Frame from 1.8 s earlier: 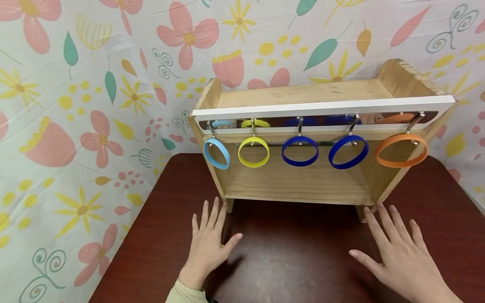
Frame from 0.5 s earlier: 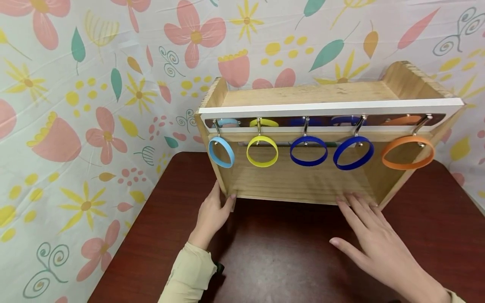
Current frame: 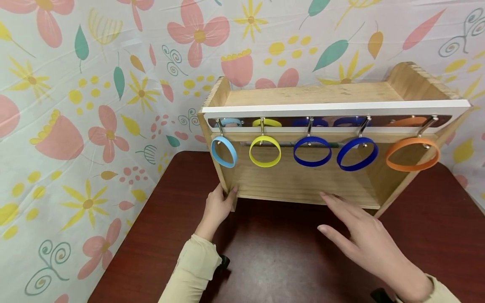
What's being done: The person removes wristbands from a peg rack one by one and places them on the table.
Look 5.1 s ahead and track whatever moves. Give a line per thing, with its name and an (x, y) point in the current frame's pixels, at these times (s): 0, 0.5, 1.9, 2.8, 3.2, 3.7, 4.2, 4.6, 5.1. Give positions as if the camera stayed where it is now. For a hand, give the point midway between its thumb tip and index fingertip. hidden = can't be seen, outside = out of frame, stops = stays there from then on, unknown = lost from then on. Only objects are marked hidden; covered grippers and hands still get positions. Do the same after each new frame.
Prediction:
light blue wristband: (224, 152) (224, 152) (224, 152) (223, 153) (224, 151) (223, 154) (227, 163) (232, 172) (240, 184)
right hand: (326, 211) (306, 201) (245, 166) (237, 162) (241, 160) (242, 160) (247, 169) (254, 178) (262, 190)

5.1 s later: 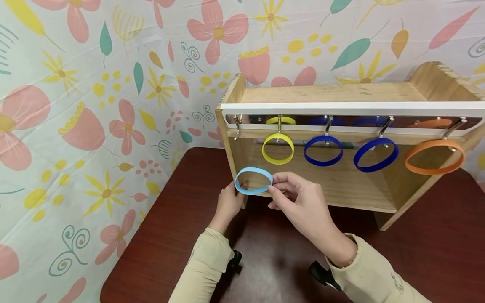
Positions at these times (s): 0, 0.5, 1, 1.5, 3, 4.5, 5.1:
light blue wristband: (254, 181) (262, 192) (267, 203) (271, 209) (265, 230) stops
right hand: (277, 187) (284, 198) (287, 207) (292, 214) (284, 233) (288, 228) (291, 210)

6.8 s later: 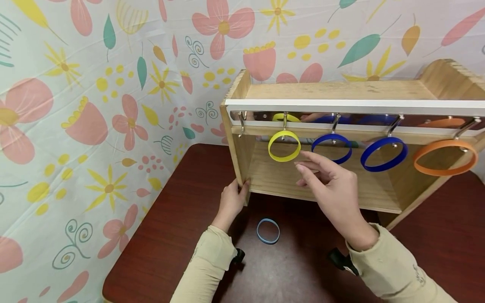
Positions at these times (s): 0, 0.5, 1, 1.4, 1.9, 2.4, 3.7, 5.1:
yellow wristband: (284, 146) (284, 146) (280, 147) (280, 147) (280, 147) (281, 149) (292, 167) (307, 192)
right hand: (308, 160) (308, 155) (299, 156) (298, 159) (302, 159) (304, 160) (315, 177) (329, 201)

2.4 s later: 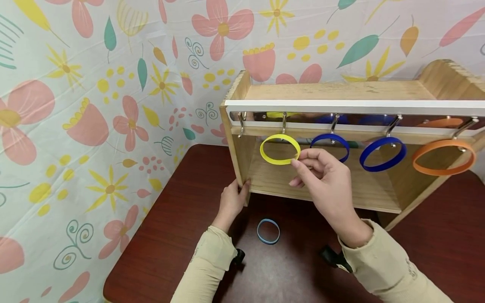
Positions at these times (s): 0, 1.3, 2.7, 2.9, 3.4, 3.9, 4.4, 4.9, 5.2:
yellow wristband: (280, 149) (292, 168) (307, 193) (307, 200) (305, 210) (301, 220) (297, 230) (295, 236) (294, 237)
right hand: (303, 160) (315, 177) (329, 201) (328, 208) (325, 218) (321, 225) (316, 233) (312, 239) (311, 240)

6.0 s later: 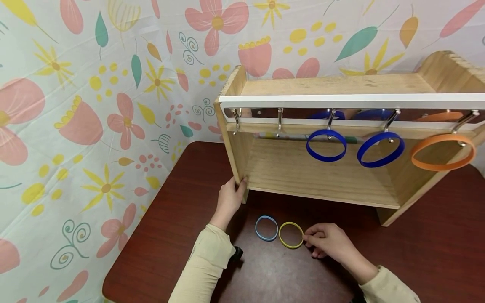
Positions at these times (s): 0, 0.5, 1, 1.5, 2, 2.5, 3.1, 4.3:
right hand: (311, 237) (314, 226) (320, 216) (324, 207) (331, 194) (344, 177) (344, 164) (343, 169)

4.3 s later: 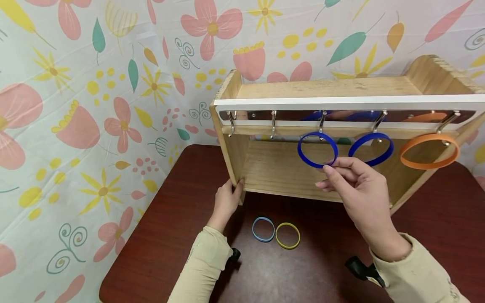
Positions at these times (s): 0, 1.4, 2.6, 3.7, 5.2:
dark blue wristband: (318, 150) (314, 162) (315, 181) (325, 191) (327, 219)
right hand: (335, 169) (337, 175) (339, 193) (348, 203) (348, 224)

